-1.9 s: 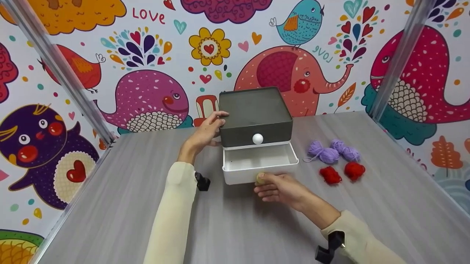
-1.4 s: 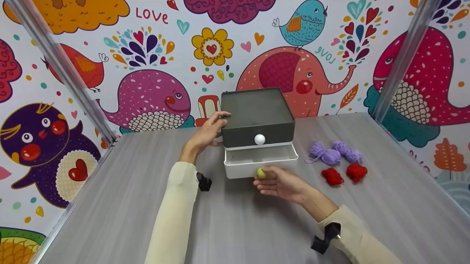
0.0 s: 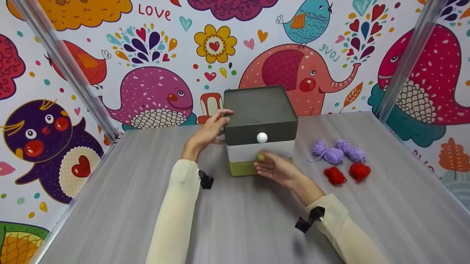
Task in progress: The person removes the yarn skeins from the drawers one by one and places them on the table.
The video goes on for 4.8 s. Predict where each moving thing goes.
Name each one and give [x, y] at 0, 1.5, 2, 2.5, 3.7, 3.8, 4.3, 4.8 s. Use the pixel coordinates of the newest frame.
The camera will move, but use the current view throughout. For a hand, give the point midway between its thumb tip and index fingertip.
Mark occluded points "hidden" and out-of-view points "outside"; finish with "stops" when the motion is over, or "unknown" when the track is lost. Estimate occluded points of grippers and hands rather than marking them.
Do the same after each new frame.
green drawer with dark knob: [252, 169] [252, 169] [261, 168] [261, 168] [262, 179] [262, 180] [264, 185] [266, 190]
right hand: [261, 158] [261, 180] [260, 175] [260, 174] [261, 193] [261, 195] [263, 207] [265, 218]

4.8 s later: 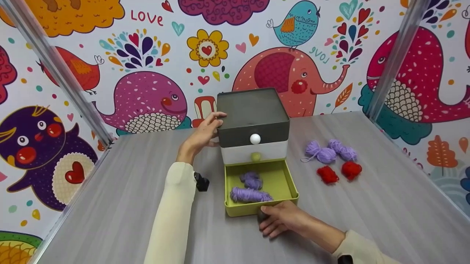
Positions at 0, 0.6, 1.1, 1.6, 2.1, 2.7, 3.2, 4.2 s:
long purple yarn skein: [250, 195] [250, 195] [250, 195] [250, 195] [248, 200] [247, 199] [247, 198] [263, 179]
right hand: [260, 218] [261, 228] [263, 229] [268, 212] [257, 206] [255, 206] [255, 204] [274, 185]

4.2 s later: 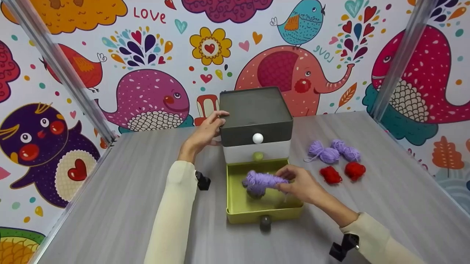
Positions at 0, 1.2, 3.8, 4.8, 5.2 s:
long purple yarn skein: [267, 180] [322, 146] [359, 146] [364, 151] [364, 151]
right hand: [277, 185] [329, 151] [359, 148] [306, 156] [290, 163]

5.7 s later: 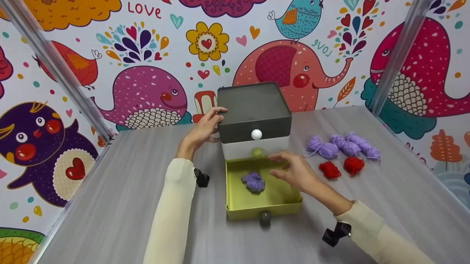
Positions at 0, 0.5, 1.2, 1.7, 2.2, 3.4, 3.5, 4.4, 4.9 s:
small purple yarn skein: [254, 182] [254, 182] [252, 181] [252, 180] [253, 179] [274, 161] [283, 156] [342, 137] [361, 133]
right hand: [269, 169] [256, 179] [252, 186] [252, 187] [257, 186] [278, 168] [288, 163] [344, 143] [365, 140]

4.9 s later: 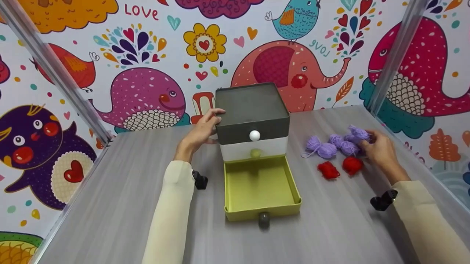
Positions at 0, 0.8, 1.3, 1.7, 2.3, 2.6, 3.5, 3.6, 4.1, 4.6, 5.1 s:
small purple yarn skein: [359, 133] [380, 135] [376, 140] stops
right hand: [363, 139] [383, 141] [383, 147] [384, 151] unknown

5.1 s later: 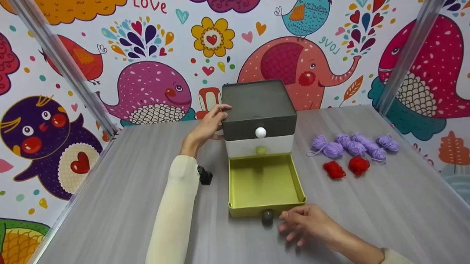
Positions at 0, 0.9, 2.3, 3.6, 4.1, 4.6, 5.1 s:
green drawer with dark knob: [266, 187] [266, 187] [265, 182] [263, 174] [263, 170] [262, 168] [261, 165]
right hand: [281, 220] [269, 223] [265, 213] [263, 191] [262, 184] [261, 179] [259, 174]

